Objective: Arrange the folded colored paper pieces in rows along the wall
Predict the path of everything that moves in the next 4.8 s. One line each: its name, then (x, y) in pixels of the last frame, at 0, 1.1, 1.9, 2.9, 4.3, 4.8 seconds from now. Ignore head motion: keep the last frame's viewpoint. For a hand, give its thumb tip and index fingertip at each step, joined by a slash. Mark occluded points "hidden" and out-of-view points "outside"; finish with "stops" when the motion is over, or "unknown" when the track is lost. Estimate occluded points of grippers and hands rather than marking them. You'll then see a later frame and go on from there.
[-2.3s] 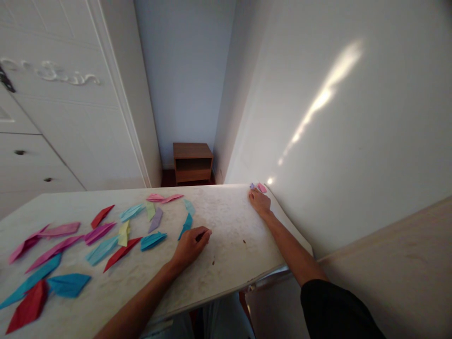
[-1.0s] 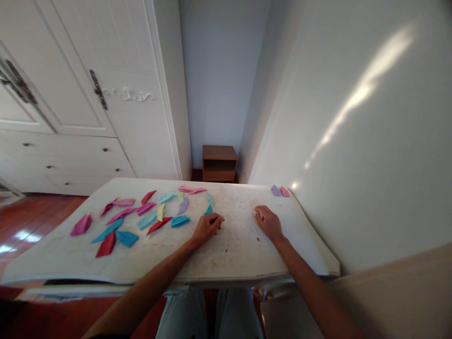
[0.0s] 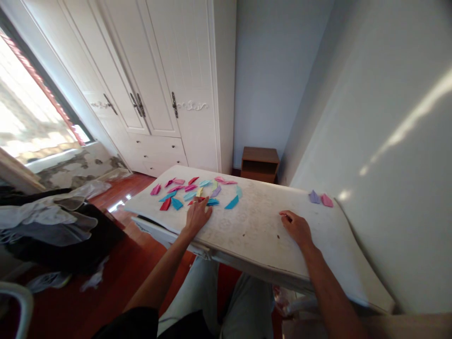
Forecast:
blue folded paper: (213, 202) (206, 201) (239, 198) (290, 190) (302, 193) (304, 193)
left hand: (210, 207)/(208, 197) (203, 203)/(207, 202) (240, 204)/(236, 195) (294, 189)/(289, 191) (308, 198)/(306, 196) (310, 198)/(307, 192)
right hand: (284, 216)/(279, 214) (280, 218)/(277, 217) (276, 218)/(272, 218) (274, 221)/(268, 219) stops

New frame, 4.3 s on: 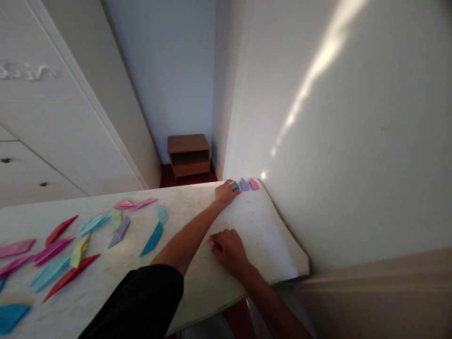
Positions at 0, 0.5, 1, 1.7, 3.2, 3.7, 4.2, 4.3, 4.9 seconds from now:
light pink folded paper: (125, 204) (125, 204) (125, 204) (125, 204) (124, 209) (119, 208) (100, 243) (93, 261) (82, 306)
left hand: (241, 191)/(239, 188) (242, 190)/(238, 184) (221, 208)/(225, 204) (123, 301)/(131, 293) (123, 306)/(131, 297) (122, 306)/(132, 295) (80, 301)/(87, 284) (70, 303)/(76, 282) (57, 313)/(80, 296)
right hand: (214, 243)/(208, 242) (214, 241)/(207, 239) (217, 239)/(211, 242) (207, 238)/(203, 234) (126, 213)/(125, 202) (120, 209)/(121, 207) (99, 246)/(113, 238) (96, 264)/(109, 253) (79, 320)/(98, 289)

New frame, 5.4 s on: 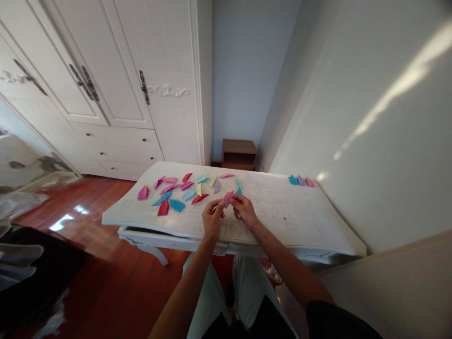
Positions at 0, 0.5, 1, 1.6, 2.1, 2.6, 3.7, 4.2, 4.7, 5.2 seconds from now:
light pink folded paper: (227, 199) (271, 186) (282, 179) stops
left hand: (223, 202)/(222, 201) (235, 208)/(234, 210) (234, 204)/(233, 206) (234, 203)/(232, 206) (235, 203)/(231, 206) (232, 203)/(229, 206) (228, 204)/(227, 209) (180, 180)/(179, 181) (187, 189)/(187, 184) (185, 191)/(186, 187)
right hand: (230, 198)/(228, 200) (272, 181)/(270, 184) (286, 180)/(285, 180) (283, 185)/(283, 179) (281, 181)/(282, 180) (274, 185)/(273, 185) (262, 203)/(256, 203) (259, 209)/(253, 209) stops

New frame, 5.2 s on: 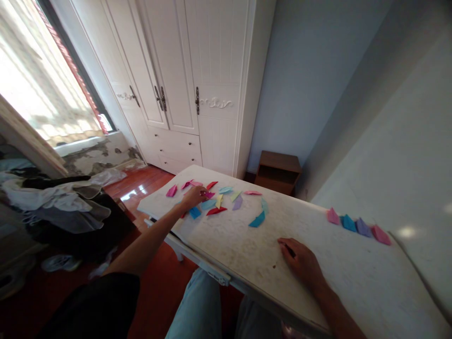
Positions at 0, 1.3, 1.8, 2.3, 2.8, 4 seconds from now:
magenta folded paper: (209, 195) (305, 210) (317, 209) stops
left hand: (206, 198)/(208, 194) (309, 210)/(299, 211) (325, 209)/(314, 209) (323, 210)/(314, 210) (319, 216)/(315, 207) (236, 233)/(240, 233)

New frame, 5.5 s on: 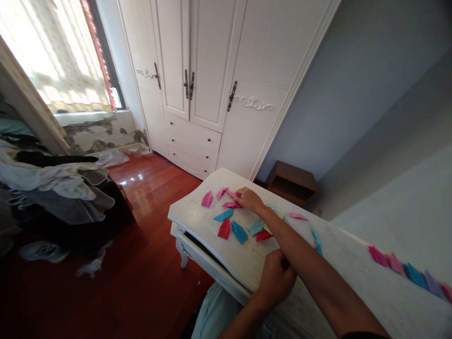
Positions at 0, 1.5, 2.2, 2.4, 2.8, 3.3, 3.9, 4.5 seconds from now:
pink folded paper: (234, 196) outside outside outside outside stops
left hand: (295, 266)/(301, 264) (383, 312)/(374, 306) (407, 338)/(405, 336) (410, 338)/(407, 335) (406, 335)/(400, 332) outside (233, 210)/(231, 210) (211, 202)/(205, 201)
right hand: (234, 199)/(235, 196) outside outside outside outside (395, 314)/(377, 305) (389, 323)/(372, 314) (382, 320)/(366, 308)

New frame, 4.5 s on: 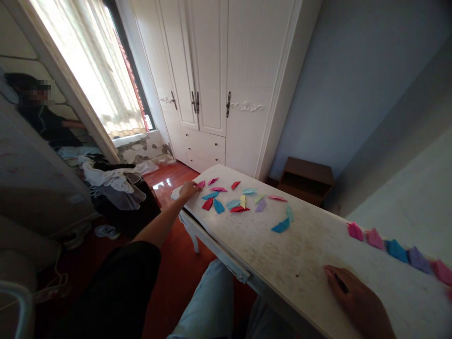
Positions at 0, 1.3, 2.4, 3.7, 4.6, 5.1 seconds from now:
magenta folded paper: (201, 185) (311, 223) (432, 272) (433, 282) stops
left hand: (201, 187)/(198, 187) (320, 237)/(308, 230) (436, 273)/(427, 271) (442, 298)/(430, 289) (421, 319)/(436, 325) (278, 240)/(281, 239)
right hand: (327, 274)/(323, 270) (331, 269)/(322, 265) (339, 277)/(329, 274) (328, 271)/(324, 269) unknown

